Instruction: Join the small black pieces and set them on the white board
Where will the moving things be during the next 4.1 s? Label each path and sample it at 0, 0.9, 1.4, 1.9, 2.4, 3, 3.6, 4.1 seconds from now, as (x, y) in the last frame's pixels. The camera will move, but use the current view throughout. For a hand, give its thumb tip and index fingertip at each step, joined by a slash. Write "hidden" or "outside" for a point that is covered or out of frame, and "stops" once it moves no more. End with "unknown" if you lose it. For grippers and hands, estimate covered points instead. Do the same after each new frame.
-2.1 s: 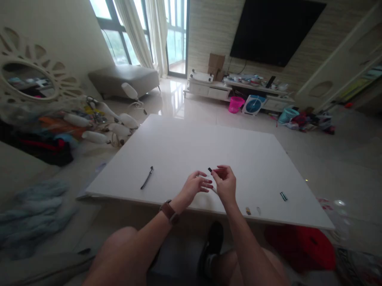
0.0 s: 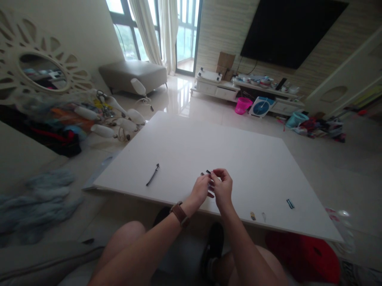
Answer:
left hand: (213, 178)/(216, 181) (215, 180)/(219, 183) (210, 177)/(213, 176) (208, 177)/(212, 175) stops

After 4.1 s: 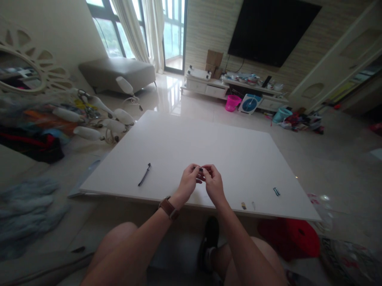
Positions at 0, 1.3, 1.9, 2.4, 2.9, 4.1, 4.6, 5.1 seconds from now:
small black razor cartridge: (201, 170) (201, 165) (194, 162) (199, 163) (195, 167) (193, 162) stops
small black razor cartridge: (276, 191) (259, 187) (196, 160) (198, 166) (196, 170) (194, 164) stops
left hand: (201, 167)/(201, 170) (200, 164)/(202, 165) (192, 160)/(196, 162) (199, 161)/(203, 161) (197, 165)/(199, 164) stops
right hand: (204, 169)/(201, 169) (260, 188)/(259, 188) (202, 163)/(201, 162) (203, 168)/(199, 167) (200, 170)/(195, 168) (195, 170)/(194, 163) stops

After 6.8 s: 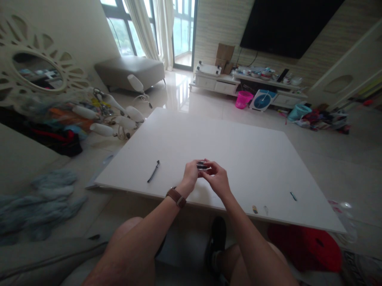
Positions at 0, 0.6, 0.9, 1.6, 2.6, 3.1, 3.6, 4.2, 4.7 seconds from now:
small black razor cartridge: (201, 163) (201, 163) (201, 163) (201, 163) (208, 161) (206, 161) (205, 160) (202, 158) (208, 159)
small black razor cartridge: (294, 196) (294, 196) (294, 196) (294, 196) (294, 196) (294, 202) (269, 186) (215, 158) (204, 166)
left hand: (200, 162)/(206, 161) (200, 162)/(206, 161) (200, 162)/(206, 161) (201, 162)/(206, 161) (206, 158)/(212, 159) (205, 158)/(211, 159) (202, 156)/(210, 158) (200, 154)/(205, 154) (205, 158)/(208, 159)
right hand: (201, 172)/(203, 165) (200, 172)/(203, 166) (200, 172)/(203, 166) (203, 171)/(203, 166) (289, 195)/(290, 189) (292, 204)/(290, 200) (271, 184)/(272, 184) (226, 160)/(227, 159) (215, 165)/(211, 163)

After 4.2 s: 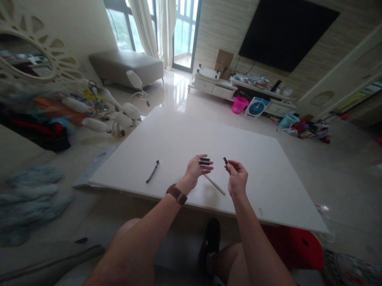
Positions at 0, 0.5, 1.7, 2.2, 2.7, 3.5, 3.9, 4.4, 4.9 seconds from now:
small black razor cartridge: (205, 160) (211, 162) (211, 161) (211, 161) (210, 162) (210, 163) (209, 163) (142, 161) (134, 163)
small black razor cartridge: (204, 163) (210, 165) (212, 165) (213, 166) (212, 165) (212, 167) (208, 167) (141, 165) (132, 167)
small black razor cartridge: (226, 160) (216, 169) (217, 169) (217, 169) (216, 170) (215, 171) (208, 170) (139, 169) (131, 169)
left hand: (204, 156)/(208, 156) (208, 160)/(211, 161) (212, 169)/(212, 162) (212, 170)/(212, 161) (211, 171)/(212, 162) (210, 171)/(213, 164) (205, 163)/(209, 160) (140, 164)/(140, 161) (131, 164)/(128, 162)
right hand: (228, 163)/(229, 162) (218, 167)/(215, 165) (217, 170)/(214, 166) (211, 174)/(213, 160) (211, 173)/(212, 159) (211, 173)/(212, 160) (207, 173)/(209, 160) (207, 187)/(205, 180) (208, 189)/(207, 184)

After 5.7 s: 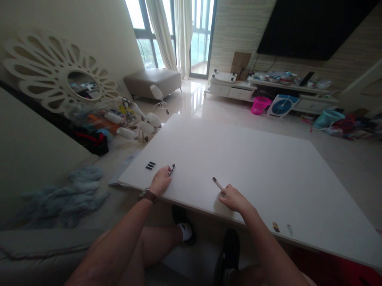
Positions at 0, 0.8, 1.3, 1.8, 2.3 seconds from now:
black razor handle: (169, 173) (161, 171) stops
silver razor handle: (221, 188) (218, 190) (206, 186) (195, 177) (171, 173)
left hand: (168, 177)/(171, 173) (181, 177)/(182, 175) (207, 196)/(207, 193) (194, 187)/(195, 180) (165, 177)/(171, 175)
right hand: (220, 197)/(221, 197) (222, 199)/(219, 201) (206, 189)/(207, 187) (200, 184)/(202, 187) (201, 196)/(200, 197)

